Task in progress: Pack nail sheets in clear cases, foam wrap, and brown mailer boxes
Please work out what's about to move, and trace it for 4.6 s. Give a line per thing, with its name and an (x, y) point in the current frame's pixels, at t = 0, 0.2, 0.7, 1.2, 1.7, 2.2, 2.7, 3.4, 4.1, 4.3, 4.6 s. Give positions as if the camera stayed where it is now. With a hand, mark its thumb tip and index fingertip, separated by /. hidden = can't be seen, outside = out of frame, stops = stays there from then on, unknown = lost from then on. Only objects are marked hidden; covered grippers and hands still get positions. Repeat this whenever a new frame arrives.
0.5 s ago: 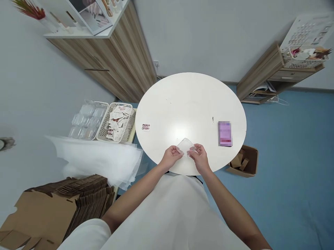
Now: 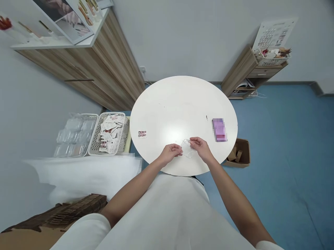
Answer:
clear plastic hinged case: (187, 147) (183, 147) (179, 149) (179, 150) (182, 150) (183, 149) (182, 150) (180, 148) (183, 144) stops
left hand: (183, 150)/(182, 149) (180, 151)/(178, 151) (175, 160)/(175, 142) (176, 160)/(176, 144) (178, 161)/(178, 143) (181, 161)/(178, 142) (178, 156)/(177, 148) (177, 156)/(175, 150) (179, 152)/(177, 147) stops
right hand: (192, 143)/(191, 140) (191, 147)/(191, 142) (186, 147)/(186, 143) (183, 161)/(183, 145) (186, 161)/(185, 146) (187, 158)/(186, 145) (192, 143)/(186, 142) (189, 151)/(187, 147) (189, 146)/(185, 146) (189, 147)/(188, 144) (189, 150)/(189, 145)

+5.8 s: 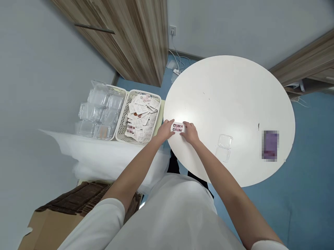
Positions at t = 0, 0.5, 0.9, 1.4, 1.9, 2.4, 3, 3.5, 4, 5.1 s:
clear plastic hinged case: (223, 149) (223, 149) (223, 149) (223, 149) (223, 149) (223, 149) (224, 149) (226, 156) (239, 162) (241, 167)
white card of red press-on nails: (177, 128) (178, 128) (184, 133) (219, 156) (223, 156) (222, 153) (223, 153) (225, 159) (238, 166) (242, 169)
left hand: (174, 132)/(174, 120) (174, 132)/(175, 122) (180, 139)/(181, 125) (212, 162)/(215, 148) (217, 161)/(219, 148) (215, 158)/(218, 146) (219, 160)/(217, 147) (220, 161)/(219, 153) (232, 170)/(225, 158) (228, 161)/(230, 163)
right hand: (181, 133)/(183, 122) (183, 133)/(183, 124) (189, 139)/(189, 127) (222, 163)/(224, 150) (227, 163)/(228, 151) (225, 160)/(226, 149) (226, 161)/(229, 149) (231, 164)/(229, 152) (252, 164)/(243, 155) (253, 166)/(247, 159)

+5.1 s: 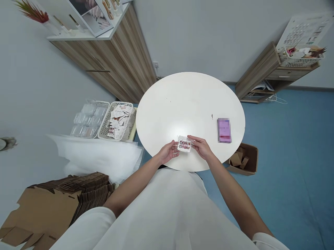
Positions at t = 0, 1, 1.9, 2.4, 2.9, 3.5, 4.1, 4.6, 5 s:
clear plastic hinged case: (184, 144) (186, 144) (148, 128) (142, 123) (143, 119) stops
white card of red press-on nails: (184, 145) (185, 145) (150, 129) (143, 123) (144, 120) stops
left hand: (174, 141)/(179, 144) (182, 150)/(181, 144) (148, 137)/(146, 129) (142, 131)/(141, 125) (143, 127)/(141, 121) (143, 129)/(140, 123) (133, 161)/(133, 156) (117, 173)/(117, 169) (116, 171)/(115, 166)
right hand: (192, 142)/(189, 137) (193, 148)/(193, 144) (153, 133)/(157, 128) (147, 128)/(150, 123) (147, 125)/(151, 119) (146, 128)/(154, 120) (143, 152)/(142, 145) (119, 161)/(119, 152) (115, 152)/(115, 151)

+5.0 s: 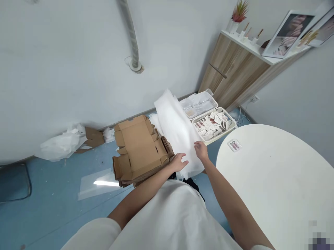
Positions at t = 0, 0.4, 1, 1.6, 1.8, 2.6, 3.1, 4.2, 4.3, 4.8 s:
white foam wrap sheet: (178, 132) (178, 129) (178, 129) (178, 130) (178, 129) (192, 137) (242, 183) (251, 187) stops
left hand: (188, 162)/(186, 155) (193, 144)/(191, 142) (191, 144)/(193, 145) (189, 145)/(189, 142) (187, 149)/(186, 145) (207, 157)/(197, 147) (245, 183)/(248, 180) (244, 198)/(248, 181) (244, 198)/(248, 181) (241, 181)/(243, 165)
right hand: (197, 146)/(195, 144) (194, 148)/(193, 143) (195, 149)/(197, 140) (194, 143)/(193, 143) (198, 139)/(196, 141) (242, 168)/(237, 160) (270, 231)/(267, 221) (248, 215)/(263, 211) (249, 215)/(264, 211) (252, 205)/(269, 202)

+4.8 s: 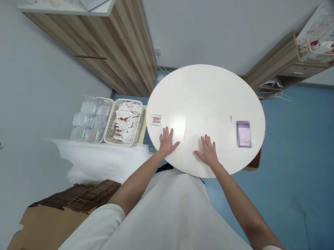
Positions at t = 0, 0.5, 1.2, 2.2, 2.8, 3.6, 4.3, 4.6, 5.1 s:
clear plastic hinged case: (157, 120) (157, 120) (178, 130) (198, 151) (198, 151) (198, 151) (197, 150) hidden hidden
white card of red press-on nails: (157, 120) (157, 120) (178, 130) (198, 152) (198, 151) (198, 151) (197, 150) hidden hidden
white foam wrap sheet: (196, 131) (196, 131) (196, 131) (196, 131) (197, 134) (197, 132) (197, 131) (196, 141) (196, 138)
left hand: (179, 142)/(172, 129) (150, 123)/(149, 119) (171, 134)/(172, 128) (192, 161)/(193, 152) (190, 165)/(190, 162) (188, 153)/(188, 152) (194, 160)/(194, 155) (192, 166)/(194, 160) (195, 160)/(197, 147)
right hand: (196, 150)/(202, 137) (162, 129)/(164, 121) (183, 141)/(182, 131) (204, 164)/(202, 155) (203, 163)/(202, 164) (207, 156)/(207, 156) (201, 160)/(200, 155) (200, 168)/(199, 160) (201, 163)/(201, 159)

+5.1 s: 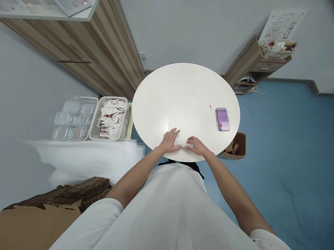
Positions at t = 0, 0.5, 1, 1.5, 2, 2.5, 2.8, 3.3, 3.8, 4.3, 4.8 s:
white foam wrap sheet: (182, 129) (183, 128) (181, 128) (181, 127) (182, 127) (181, 140) (181, 138) (181, 135) (182, 135) (180, 140) (180, 135)
left hand: (180, 146)/(181, 134) (181, 142)/(182, 140) (178, 138)/(179, 137) (172, 135)/(173, 135) (179, 145)/(180, 136) (176, 155)/(178, 146) (177, 147)/(177, 145) (167, 136)/(166, 138) (172, 138)/(167, 129) (177, 150)/(179, 140) (174, 136)/(173, 136)
right hand: (185, 147)/(186, 145) (185, 147)/(184, 138) (189, 140)/(188, 139) (189, 135)/(187, 135) (185, 146)/(184, 138) (185, 156)/(182, 148) (184, 148)/(183, 145) (192, 135)/(191, 135) (191, 140)/(194, 132) (185, 150)/(183, 143) (187, 137)/(186, 136)

